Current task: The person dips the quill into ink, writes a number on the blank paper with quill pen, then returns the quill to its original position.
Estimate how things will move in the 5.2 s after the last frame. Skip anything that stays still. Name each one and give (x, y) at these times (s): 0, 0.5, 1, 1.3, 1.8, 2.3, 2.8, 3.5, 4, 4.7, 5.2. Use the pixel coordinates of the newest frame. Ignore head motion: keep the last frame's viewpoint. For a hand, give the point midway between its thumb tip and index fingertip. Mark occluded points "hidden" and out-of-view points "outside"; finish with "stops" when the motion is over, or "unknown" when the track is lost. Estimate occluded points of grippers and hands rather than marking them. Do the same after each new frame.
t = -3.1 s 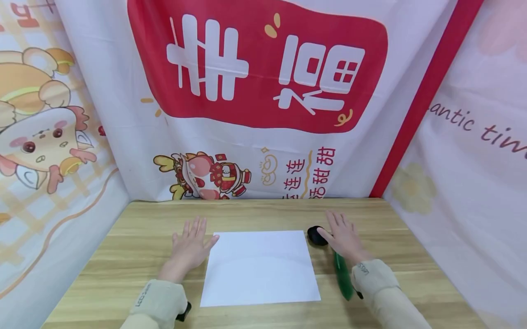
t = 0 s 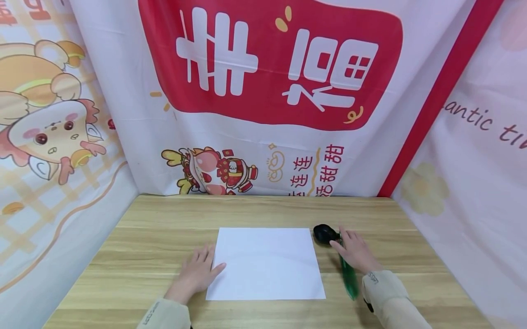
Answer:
green feather quill pen: (347, 268) (347, 268) (347, 268) (346, 267) (345, 267) (346, 266) (347, 266) (348, 262) (346, 258) stops
left hand: (214, 254) (215, 260) (215, 267) unknown
right hand: (330, 232) (332, 235) (336, 243) (337, 245) (336, 249) (337, 249) (338, 250) (337, 241) (336, 237) (337, 227) unknown

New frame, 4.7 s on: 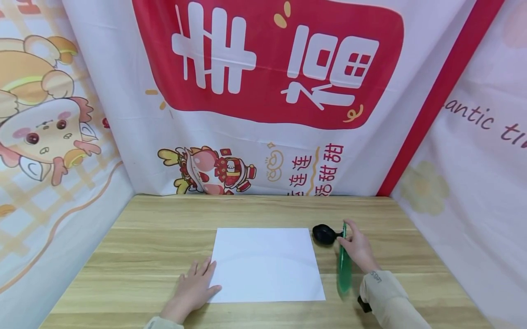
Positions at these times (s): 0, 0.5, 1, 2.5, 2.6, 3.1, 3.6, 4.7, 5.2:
green feather quill pen: (344, 260) (343, 259) (342, 258) (343, 222) (344, 220) (353, 214) (363, 224) (352, 227) (348, 226)

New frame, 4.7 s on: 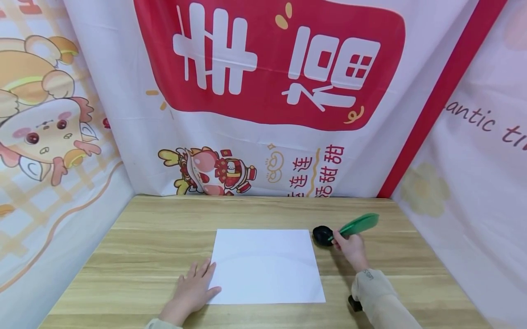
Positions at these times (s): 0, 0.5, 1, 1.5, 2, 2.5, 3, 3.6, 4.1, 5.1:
green feather quill pen: (352, 228) (349, 228) (348, 228) (349, 227) (352, 226) (352, 224) (350, 221) (348, 217) (345, 214) (335, 206)
right hand: (330, 233) (328, 233) (329, 234) (329, 233) (330, 232) (331, 230) (329, 227) (326, 223) (323, 220) (313, 214)

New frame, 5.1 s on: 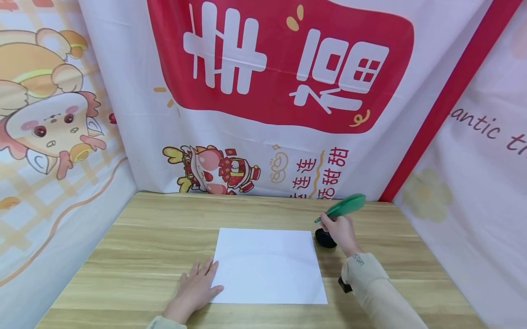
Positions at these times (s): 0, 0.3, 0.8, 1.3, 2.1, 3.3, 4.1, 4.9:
green feather quill pen: (340, 208) (336, 207) (329, 206) (322, 206) (312, 207) (298, 214) (291, 219) (287, 224)
right hand: (317, 215) (313, 215) (306, 212) (300, 213) (290, 214) (277, 222) (272, 228) (269, 232)

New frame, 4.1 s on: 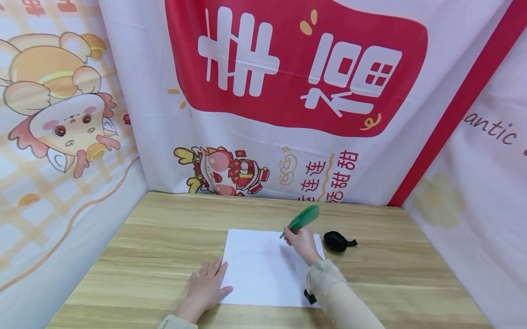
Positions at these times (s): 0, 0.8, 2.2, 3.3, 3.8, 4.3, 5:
green feather quill pen: (301, 221) (296, 226) (295, 228) (294, 232) (295, 235) (297, 242) (298, 248)
right hand: (281, 230) (278, 234) (277, 236) (276, 241) (276, 244) (277, 248) (278, 254)

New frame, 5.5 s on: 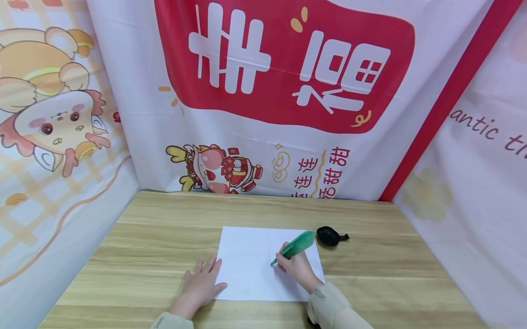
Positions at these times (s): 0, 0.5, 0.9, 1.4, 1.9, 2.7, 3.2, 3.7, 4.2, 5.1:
green feather quill pen: (294, 248) (297, 252) (302, 256) (311, 258) (317, 255) (314, 247) (309, 244) (307, 243) (304, 242) (299, 241)
right hand: (274, 255) (276, 260) (280, 264) (290, 265) (295, 262) (294, 253) (290, 249) (287, 249) (284, 248) (279, 247)

